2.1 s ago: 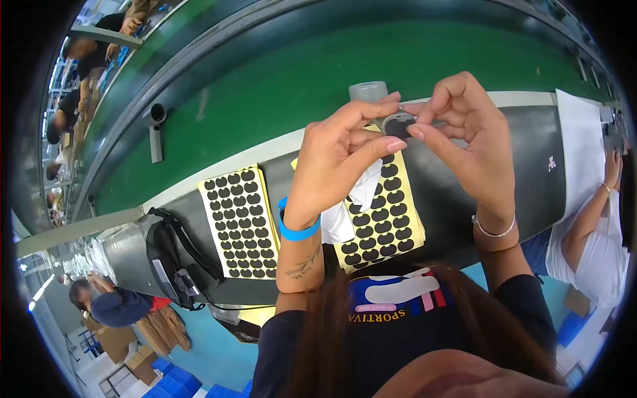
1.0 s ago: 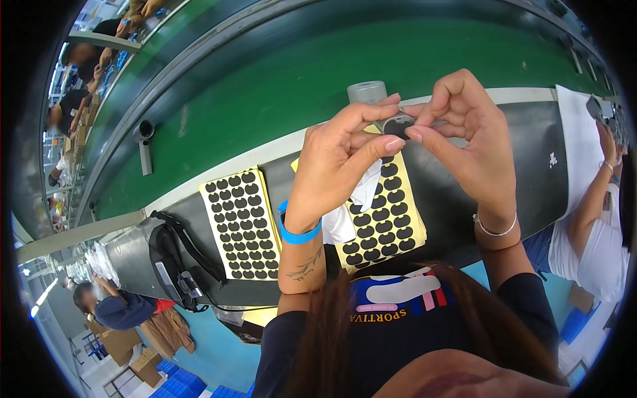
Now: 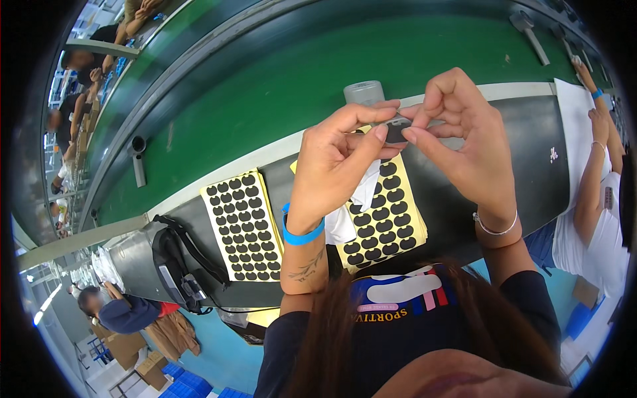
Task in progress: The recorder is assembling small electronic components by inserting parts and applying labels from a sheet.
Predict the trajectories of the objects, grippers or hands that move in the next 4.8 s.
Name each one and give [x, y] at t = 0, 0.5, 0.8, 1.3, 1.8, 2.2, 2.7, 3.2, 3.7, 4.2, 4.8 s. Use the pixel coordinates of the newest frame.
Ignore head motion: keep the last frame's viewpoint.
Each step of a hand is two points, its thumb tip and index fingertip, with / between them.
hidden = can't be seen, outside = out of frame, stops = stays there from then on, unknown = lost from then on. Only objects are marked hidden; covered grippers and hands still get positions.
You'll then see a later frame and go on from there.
gray handheld fan: [375, 104] [379, 103] [377, 105] [368, 101] [364, 111] [358, 109] [340, 44] [281, 69] stops
black oval sticker: [396, 132] [400, 133] [400, 134] [385, 122] [373, 120] [364, 123] hidden hidden hidden hidden hidden
black oval sticker: hidden hidden hidden hidden hidden hidden hidden hidden hidden [369, 129] [374, 109]
left hand: [384, 128]/[394, 113] [385, 129]/[394, 113] [385, 131]/[396, 117] [371, 119]/[380, 106] [380, 125]/[370, 109] [354, 100]/[350, 110] [273, 98]/[283, 107] [342, 151]/[326, 142] [347, 149]/[329, 138] [347, 150]/[329, 139] [369, 110]/[355, 105]
right hand: [414, 129]/[429, 108] [419, 124]/[435, 94] [419, 126]/[438, 93] [423, 109]/[433, 80] [375, 124]/[360, 98] [376, 125]/[356, 100] [370, 55]/[343, 44] [367, 140]/[368, 124] [366, 139]/[366, 127] [368, 135]/[370, 129] [383, 110]/[387, 104]

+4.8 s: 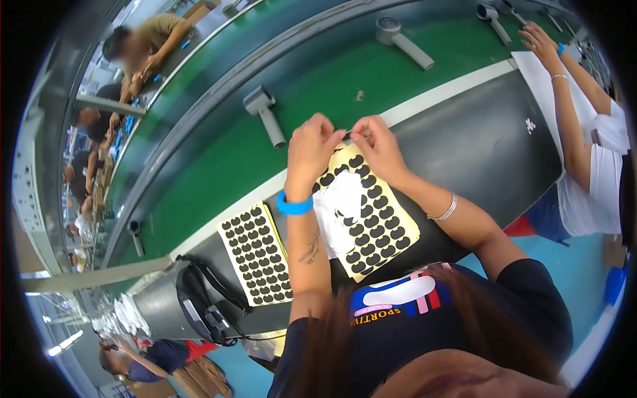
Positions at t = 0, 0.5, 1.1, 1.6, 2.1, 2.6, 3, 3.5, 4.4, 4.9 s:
gray handheld fan: [401, 42] [388, 45] [284, 105] [312, 146] [299, 152] [308, 158] [307, 159] [309, 160] stops
black oval sticker: [347, 135] [348, 125] [350, 113] [321, 131] [327, 135] [332, 146] [329, 162] [328, 167] stops
left hand: [342, 137]/[330, 135] [400, 68]/[412, 59] [291, 106]/[273, 79] [318, 153]/[314, 126] [310, 159]/[303, 131] [322, 169]/[315, 139] [325, 177]/[323, 144] [324, 181]/[325, 146] stops
right hand: [354, 134]/[357, 129] [364, 125]/[367, 115] [357, 112]/[358, 109] [331, 124]/[329, 92] [333, 132]/[334, 104] [343, 140]/[343, 103] [340, 155]/[338, 114] [339, 160]/[338, 117] [338, 162]/[338, 123] [338, 162]/[338, 123]

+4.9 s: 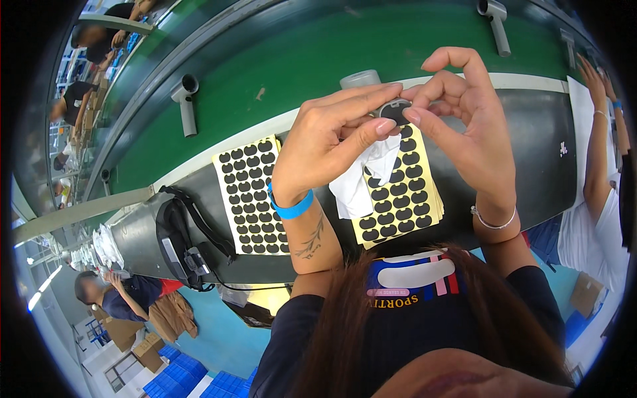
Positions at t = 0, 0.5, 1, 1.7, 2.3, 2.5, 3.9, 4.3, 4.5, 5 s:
gray handheld fan: [374, 97] [375, 93] [373, 94] [370, 93] [374, 94] [373, 95] [293, 39] stops
black oval sticker: [395, 113] [399, 118] [400, 118] [390, 112] [373, 109] [371, 114] hidden hidden hidden hidden
left hand: [385, 125]/[396, 91] [383, 109]/[397, 92] [385, 108]/[398, 93] [375, 106]/[391, 92] [381, 109]/[386, 93] [389, 112]/[384, 100] [345, 127]/[335, 115] [348, 133]/[338, 121] stops
right hand: [410, 112]/[424, 67] [413, 112]/[425, 63] [419, 107]/[432, 65] [423, 107]/[429, 60] [383, 113]/[375, 88] [389, 114]/[381, 92] [371, 110]/[367, 97] [371, 119]/[369, 109] stops

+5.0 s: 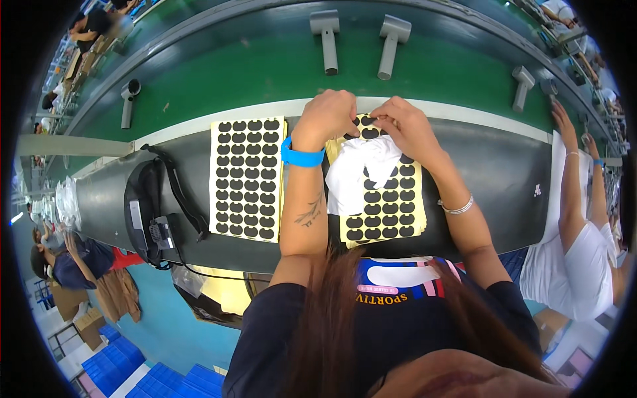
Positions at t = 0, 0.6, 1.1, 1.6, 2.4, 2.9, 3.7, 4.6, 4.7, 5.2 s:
gray handheld fan: [391, 44] [391, 44] [372, 25] [408, 27] [425, 41] [424, 42] [423, 44] [418, 45] stops
black oval sticker: [369, 120] [468, 69] [501, 92] [442, 83] [441, 86] stops
left hand: [352, 136]/[347, 121] [383, 71]/[356, 61] [364, 34]/[372, 44] [390, 21]/[408, 31] [418, 39]/[431, 55] [418, 41]/[429, 56] stops
right hand: [379, 123]/[376, 115] [472, 77]/[474, 64] [512, 100]/[515, 89] [458, 87]/[471, 57] [457, 89]/[478, 75] [457, 90]/[479, 77] [457, 91]/[481, 79] [455, 92]/[480, 83] stops

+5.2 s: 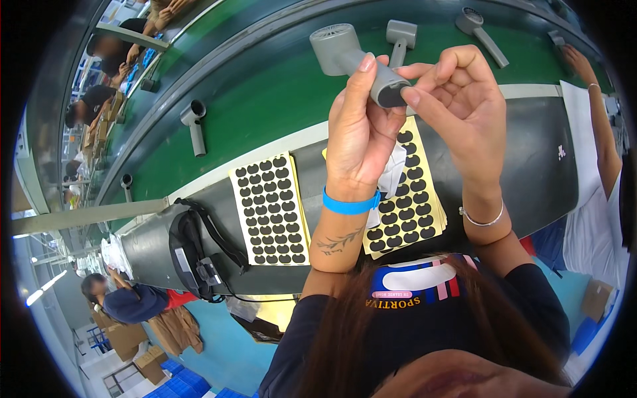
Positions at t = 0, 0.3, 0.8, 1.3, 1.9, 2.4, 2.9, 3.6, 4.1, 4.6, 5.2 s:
gray handheld fan: [353, 63] [354, 62] [355, 59] [365, 63] [357, 61] [365, 65] [365, 53] [310, 84] stops
gray handheld fan: [400, 43] [400, 43] [400, 43] [400, 43] [400, 43] [400, 43] [312, 67] [274, 106] [261, 115] [268, 110] [379, 136]
black oval sticker: [393, 96] [394, 96] [395, 98] [387, 95] [381, 101] [377, 91] [392, 50] hidden hidden hidden hidden
black oval sticker: hidden hidden hidden hidden hidden hidden hidden [350, 137] [348, 138] [371, 95] [418, 139]
left hand: [362, 57]/[385, 64] [362, 60]/[383, 64] [365, 59]/[386, 61] [360, 59]/[384, 66] [351, 61]/[375, 67] [344, 55]/[389, 65] [334, 75]/[322, 77] [267, 69]/[242, 65] [253, 80]/[223, 74] [268, 79]/[236, 69] [396, 140]/[382, 111]

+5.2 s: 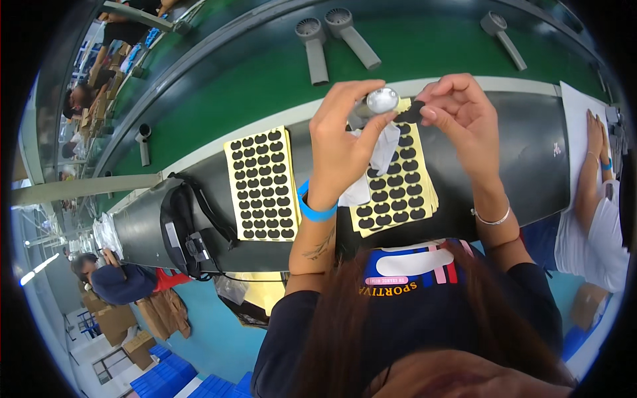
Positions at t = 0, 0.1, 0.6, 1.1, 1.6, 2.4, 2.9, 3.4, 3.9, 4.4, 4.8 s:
gray handheld fan: [372, 107] [379, 127] [376, 136] [379, 138] [380, 132] [374, 142] [372, 147] [380, 137] [383, 135] [382, 135] hidden
black oval sticker: [410, 112] [414, 119] [424, 150] [402, 160] [413, 151] [408, 141] [462, 131] [416, 166] [405, 160] stops
left hand: [389, 114]/[377, 85] [395, 136]/[386, 107] [393, 163]/[388, 134] [397, 174]/[389, 132] [403, 174]/[398, 131] [403, 150]/[403, 133] [404, 171]/[400, 139] [396, 175]/[396, 138] [395, 171]/[398, 138] [396, 169]/[398, 138] unknown
right hand: [426, 107]/[427, 93] [426, 119]/[433, 101] [436, 155]/[483, 104] [418, 161]/[454, 103] [427, 151]/[464, 99] [423, 135]/[444, 89] [477, 138]/[521, 96] [432, 161]/[466, 107] [419, 160]/[445, 105] unknown

